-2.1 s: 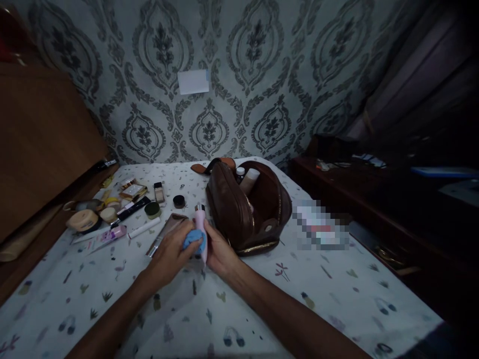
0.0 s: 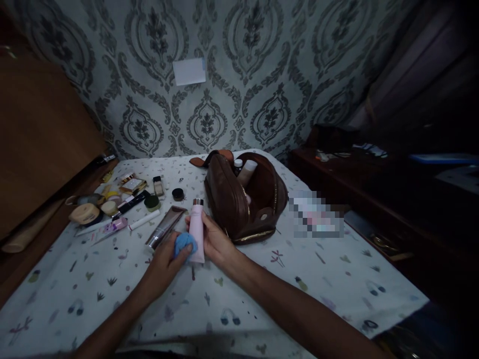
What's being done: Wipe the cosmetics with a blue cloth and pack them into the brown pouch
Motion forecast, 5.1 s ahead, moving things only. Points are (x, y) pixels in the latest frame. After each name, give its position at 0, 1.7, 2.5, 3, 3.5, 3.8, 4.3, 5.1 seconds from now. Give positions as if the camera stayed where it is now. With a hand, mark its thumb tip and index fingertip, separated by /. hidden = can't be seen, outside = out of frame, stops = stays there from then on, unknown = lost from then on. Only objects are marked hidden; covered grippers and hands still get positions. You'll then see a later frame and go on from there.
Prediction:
pale pink tube with silver cap: (197, 233) (196, 239) (191, 250) (245, 230) (278, 198) (293, 166) (258, 173) (251, 178)
blue cloth: (185, 244) (171, 229) (162, 249) (182, 235) (192, 224) (191, 230) stops
left hand: (192, 243)/(186, 247) (177, 213)/(179, 212) (174, 236)/(174, 242) (194, 220)/(195, 222) (206, 210)/(205, 205) (206, 220)/(201, 215) (201, 223)/(196, 220) (200, 224)/(196, 220)
right hand: (199, 209)/(195, 212) (198, 211)/(185, 220) (208, 241)/(200, 221) (270, 238)/(259, 208) (320, 195)/(301, 180) (306, 156)/(306, 151) (255, 164)/(262, 162) (247, 165)/(250, 162)

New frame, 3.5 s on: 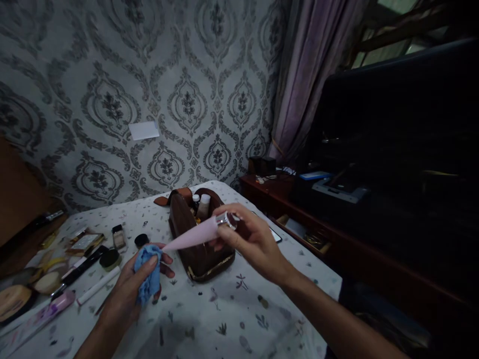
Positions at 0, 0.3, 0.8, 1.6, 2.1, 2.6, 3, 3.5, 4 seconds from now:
pale pink tube with silver cap: (198, 233) (216, 204) (207, 208) stops
blue cloth: (148, 271) (151, 279) (148, 282) (151, 282) (152, 282) stops
left hand: (159, 253)/(162, 248) (165, 263)/(163, 258) (162, 268)/(159, 265) (162, 269)/(160, 266) (163, 270)/(162, 267) (164, 271)/(165, 270) stops
right hand: (217, 227)/(213, 216) (220, 197)/(222, 192) (203, 200)/(208, 198) (199, 201)/(202, 197) (200, 202)/(201, 197) (200, 200)/(200, 194) (204, 199)/(202, 194) (198, 199)/(202, 193) (202, 200)/(203, 193)

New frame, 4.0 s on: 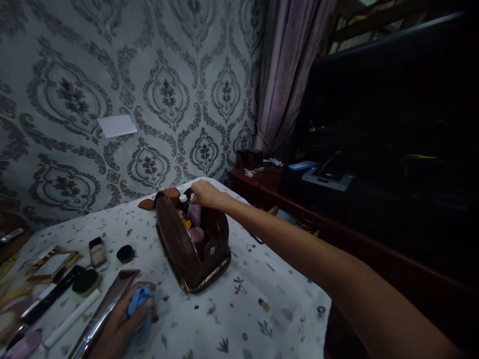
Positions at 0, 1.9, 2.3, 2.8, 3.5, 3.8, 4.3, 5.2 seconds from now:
pale pink tube with silver cap: (195, 212) (198, 208) (197, 208) (197, 207) (195, 204) (195, 202) stops
right hand: (191, 202)/(191, 194) (198, 195)/(195, 192) (195, 194)/(195, 191) (193, 194)/(192, 189) (181, 215)/(177, 208) (185, 222)/(178, 212) (193, 225)/(190, 227) (192, 223)/(191, 222)

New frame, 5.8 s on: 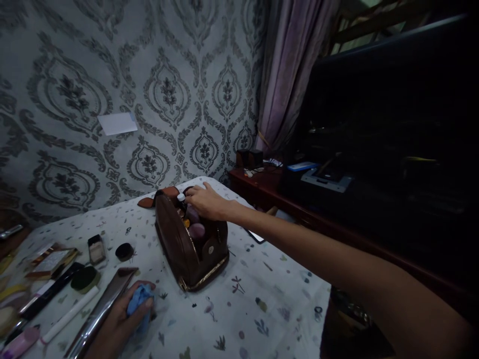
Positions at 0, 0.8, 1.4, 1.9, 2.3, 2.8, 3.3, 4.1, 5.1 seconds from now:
blue cloth: (141, 304) (140, 306) (141, 305) (140, 302) (132, 299) (133, 300) (131, 301) (54, 254) (43, 255)
square gold compact with black center: (52, 262) (52, 262) (52, 262) (52, 262) (52, 262) (52, 262) (52, 262) hidden (64, 262)
left hand: (153, 293)/(153, 287) (151, 294)/(152, 287) (152, 296)/(152, 288) (151, 295)/(152, 290) (142, 292)/(144, 285) (140, 302)/(142, 291) (137, 303)/(139, 291) (63, 257)/(54, 253) (46, 259)/(42, 254)
right hand: (193, 204)/(189, 206) (198, 198)/(189, 198) (213, 199)/(204, 196) (174, 334)/(147, 340) (137, 282)/(136, 274) (135, 277)/(134, 277) (127, 283)/(129, 284) (136, 275)/(134, 281) (130, 280)/(131, 288)

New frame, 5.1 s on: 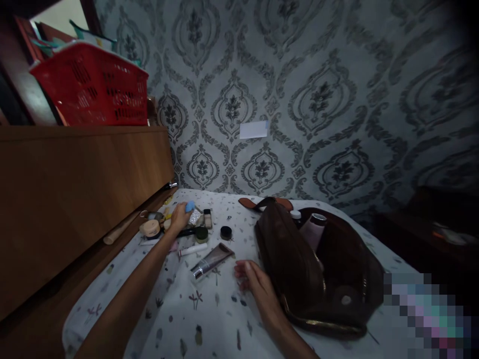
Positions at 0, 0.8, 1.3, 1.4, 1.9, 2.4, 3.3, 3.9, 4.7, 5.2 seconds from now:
blue cloth: (189, 206) (208, 241) (240, 287) (246, 300) (236, 286) (218, 257) (174, 236) (174, 249) (196, 292) (184, 276)
square gold compact with black center: (195, 216) (219, 240) (240, 261) (238, 263) (241, 259) (239, 263) stops
pink and white floral tube: (172, 247) (172, 247) (172, 247) (172, 247) (172, 247) (172, 247) (171, 248) (163, 261) (202, 302) (203, 294)
left hand: (190, 210)/(189, 205) (205, 242)/(214, 229) (223, 278)/(246, 275) (225, 285)/(248, 284) (225, 280)/(238, 274) (207, 265)/(216, 255) (172, 241)/(177, 235) (172, 255)/(175, 248) (213, 300)/(216, 295) (205, 268)/(205, 265)
right hand: (246, 261)/(236, 266) (245, 263)/(238, 272) (254, 259)/(242, 267) (250, 260)/(241, 263) (244, 271)/(244, 254) (234, 280)/(237, 258) (228, 287)/(222, 270) (209, 309)/(200, 285) (211, 306)/(212, 286) (213, 300)/(216, 295)

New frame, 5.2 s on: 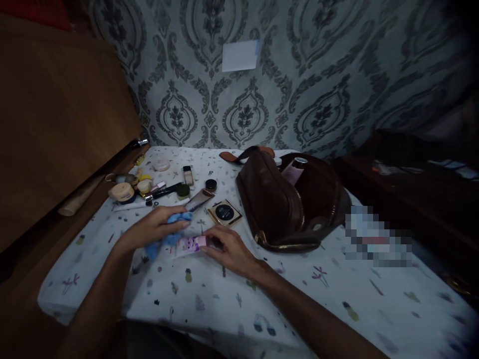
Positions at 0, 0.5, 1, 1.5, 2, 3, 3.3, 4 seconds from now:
blue cloth: (168, 233) (186, 246) (175, 247) (205, 222) (202, 226) (218, 229) (210, 230) (208, 230)
pink and white floral tube: (190, 245) (204, 241) (207, 237) (214, 228) (212, 225) (224, 226) stops
left hand: (190, 222)/(190, 220) (202, 239)/(201, 240) (201, 239)/(193, 243) (211, 226)/(210, 215) (203, 229)/(199, 225) (222, 235)/(219, 219) (218, 240)/(213, 225) (211, 233)/(213, 221)
right hand: (200, 248)/(203, 242) (207, 243)/(207, 235) (219, 230)/(214, 215) (218, 228)/(221, 224) (222, 219)/(220, 219) (221, 225)/(219, 224) (227, 217)/(226, 221) (228, 217)/(228, 222)

